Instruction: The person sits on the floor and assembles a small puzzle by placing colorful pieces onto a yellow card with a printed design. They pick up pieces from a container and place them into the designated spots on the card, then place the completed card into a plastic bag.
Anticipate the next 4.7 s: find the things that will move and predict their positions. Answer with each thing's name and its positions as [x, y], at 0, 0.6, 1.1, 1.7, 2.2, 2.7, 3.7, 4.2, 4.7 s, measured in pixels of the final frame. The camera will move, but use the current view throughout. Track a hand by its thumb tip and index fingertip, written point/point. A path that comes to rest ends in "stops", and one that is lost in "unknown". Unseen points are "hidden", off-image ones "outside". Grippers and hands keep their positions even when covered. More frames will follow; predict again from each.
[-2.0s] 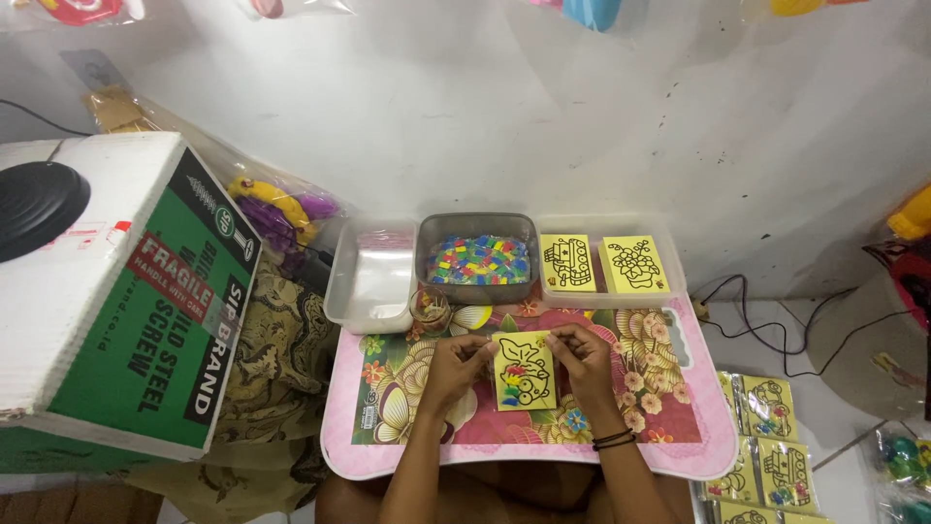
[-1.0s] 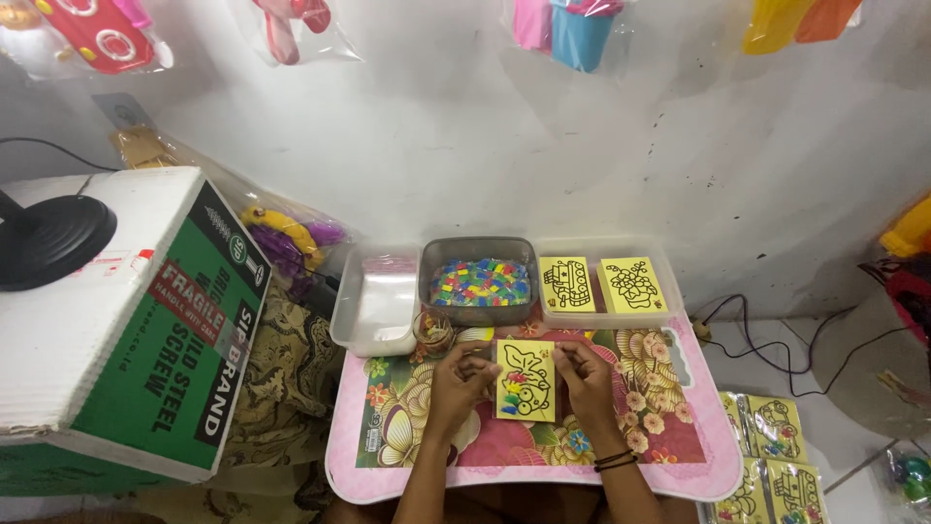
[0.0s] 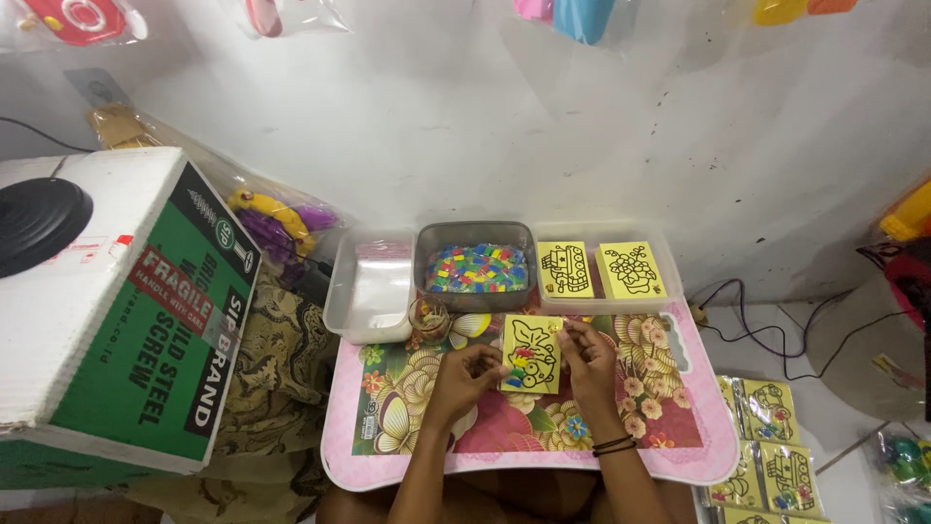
bagged yellow fish card: [531, 354] [530, 356] [533, 357] [529, 359] [663, 373] [859, 474] [786, 468] [786, 466] hidden
left hand: [510, 369]/[506, 359] [505, 370]/[503, 364] [506, 357]/[499, 326] [506, 364]/[505, 369] [492, 357]/[496, 369] [488, 353]/[493, 360] [461, 351]/[463, 361] [472, 351]/[474, 362] [493, 360]/[498, 373]
right hand: [563, 333]/[562, 328] [561, 334]/[562, 328] [560, 336]/[560, 329] [553, 339]/[549, 344] [697, 357]/[696, 363] [916, 462]/[919, 460] [816, 461]/[839, 452] [772, 462]/[795, 441] [804, 370]/[829, 347]

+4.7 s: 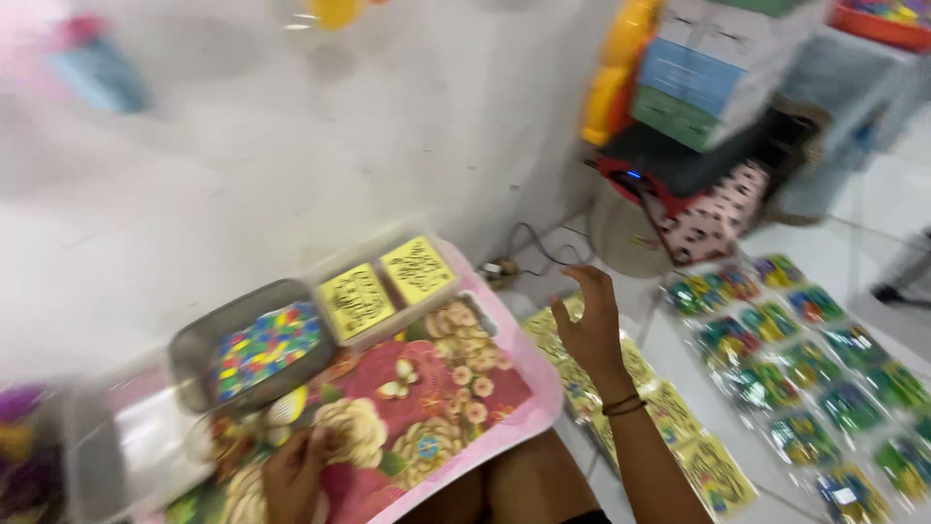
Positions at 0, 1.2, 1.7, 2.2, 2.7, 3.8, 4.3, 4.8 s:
clear plastic bag: hidden hidden [144, 417] [80, 396] [358, 409] [345, 405] [325, 404] [327, 413]
left hand: [319, 435]/[334, 442] [104, 439]/[122, 445] [160, 437]/[154, 441] [53, 422]/[85, 405] [343, 445]/[346, 418] [326, 429]/[338, 408] [293, 431]/[294, 429] [284, 431]/[290, 449]
right hand: [556, 298]/[562, 270] [333, 396]/[354, 402] [331, 397]/[356, 403] [331, 396]/[353, 403] [354, 383]/[341, 395] [364, 372]/[360, 370] [352, 370]/[350, 372] [358, 368]/[359, 367]

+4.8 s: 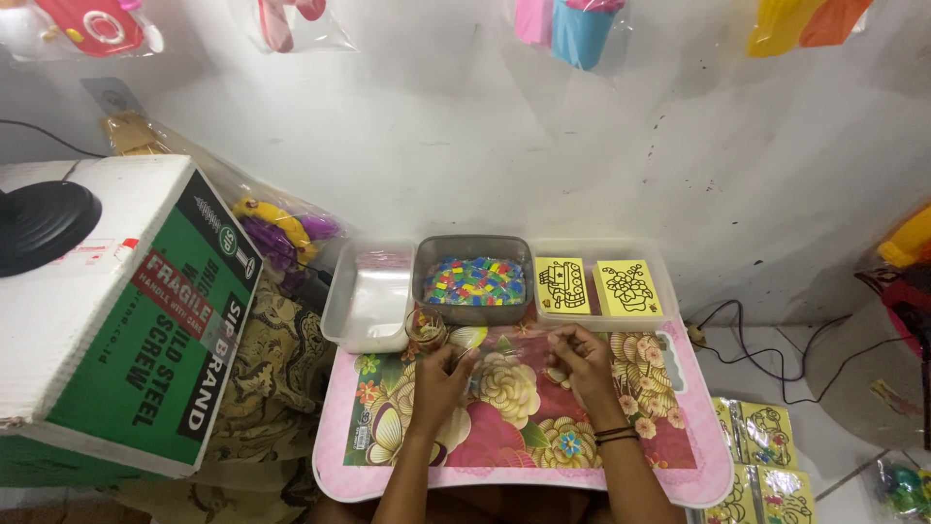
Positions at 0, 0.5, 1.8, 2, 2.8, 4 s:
right hand: [551, 339]/[550, 339] [543, 350]/[538, 365] [559, 338]/[544, 342] [563, 335]/[547, 349] [626, 274]/[626, 273] [600, 288]/[619, 267]

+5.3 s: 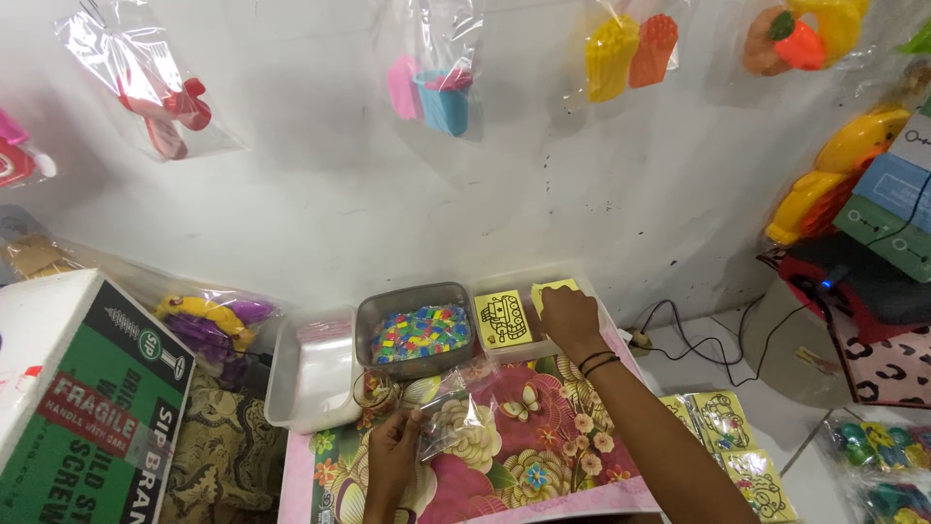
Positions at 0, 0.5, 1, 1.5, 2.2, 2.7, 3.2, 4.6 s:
yellow flower card: [554, 298] [532, 332] [520, 383] [517, 394] [507, 405] [496, 407] [479, 410] [437, 431]
left hand: [418, 411]/[431, 423] [416, 410]/[428, 428] [414, 412]/[427, 424] [417, 413]/[427, 428] [448, 430]/[449, 442] [440, 421]/[446, 418] [447, 431]/[449, 429] [446, 430]/[446, 419]
right hand: [553, 312]/[553, 310] [569, 327]/[553, 325] [538, 382]/[560, 353] [539, 386]/[548, 358] [529, 381]/[531, 366] [513, 398]/[523, 363] [519, 394]/[518, 384] [506, 402]/[493, 397]

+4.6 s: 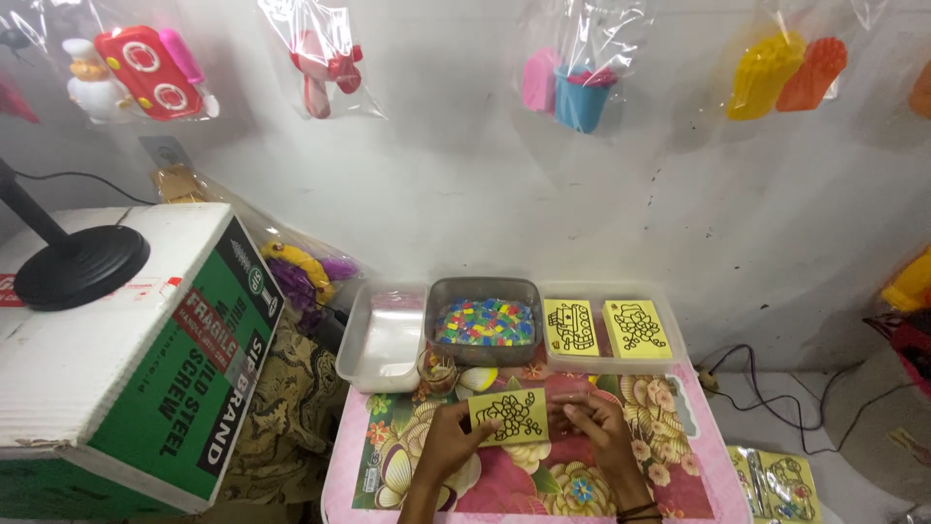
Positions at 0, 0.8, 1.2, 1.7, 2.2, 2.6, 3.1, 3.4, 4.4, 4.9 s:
strip of colorful pieces: hidden hidden hidden hidden hidden hidden hidden [495, 319] [574, 391] [551, 392]
left hand: [502, 421]/[501, 410] [492, 407]/[499, 401] [492, 407]/[498, 400] [492, 406]/[499, 399] [488, 403]/[496, 396] [481, 401]/[491, 396] [482, 394]/[483, 406] [480, 394]/[487, 401] [477, 398]/[486, 394] [486, 407]/[494, 397]
right hand: [565, 408]/[552, 400] [573, 403]/[560, 398] [573, 401]/[567, 397] [571, 396]/[578, 398] [611, 383]/[617, 375] [560, 317]/[561, 309] [514, 335]/[507, 321] [503, 325]/[510, 326] [587, 389]/[591, 388] [563, 393]/[568, 387]

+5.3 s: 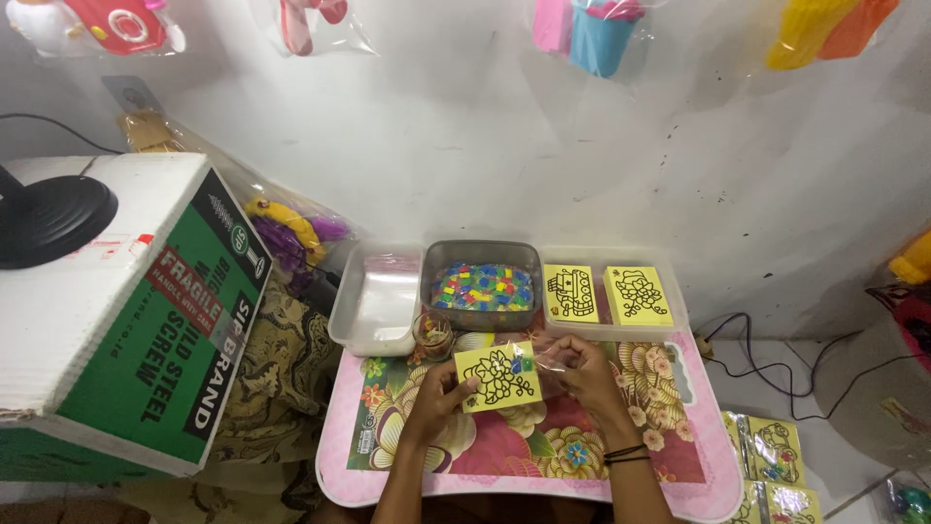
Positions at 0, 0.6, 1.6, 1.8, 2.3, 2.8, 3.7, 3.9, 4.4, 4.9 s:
clear plastic bag: [512, 374] [515, 385] [507, 397] [507, 400] [511, 399] [513, 401] [511, 393] [504, 376] [503, 387] [507, 387]
yellow flower card: [498, 376] [505, 388] [497, 397] [498, 401] [504, 399] [504, 401] [502, 393] [490, 378] [496, 387] [503, 388]
strip of colorful pieces: [521, 364] [509, 371] [496, 372] [496, 375] [497, 375] [494, 377] [482, 370] [468, 358] [466, 364] hidden
left hand: [480, 380]/[488, 371] [486, 398]/[496, 386] [489, 377]/[491, 387] [491, 381]/[489, 394] [495, 381]/[492, 390] [492, 379]/[483, 395] [486, 375]/[491, 385] [473, 366]/[478, 375] [478, 366]/[477, 382] [478, 376]/[481, 386]
right hand: [538, 364]/[549, 362] [532, 361]/[537, 367] [519, 377]/[517, 374] [514, 384]/[509, 376] [516, 384]/[520, 376] [516, 377]/[515, 380] [524, 371]/[525, 371] [589, 342]/[580, 337] [470, 328]/[437, 319] [452, 347]/[439, 340]

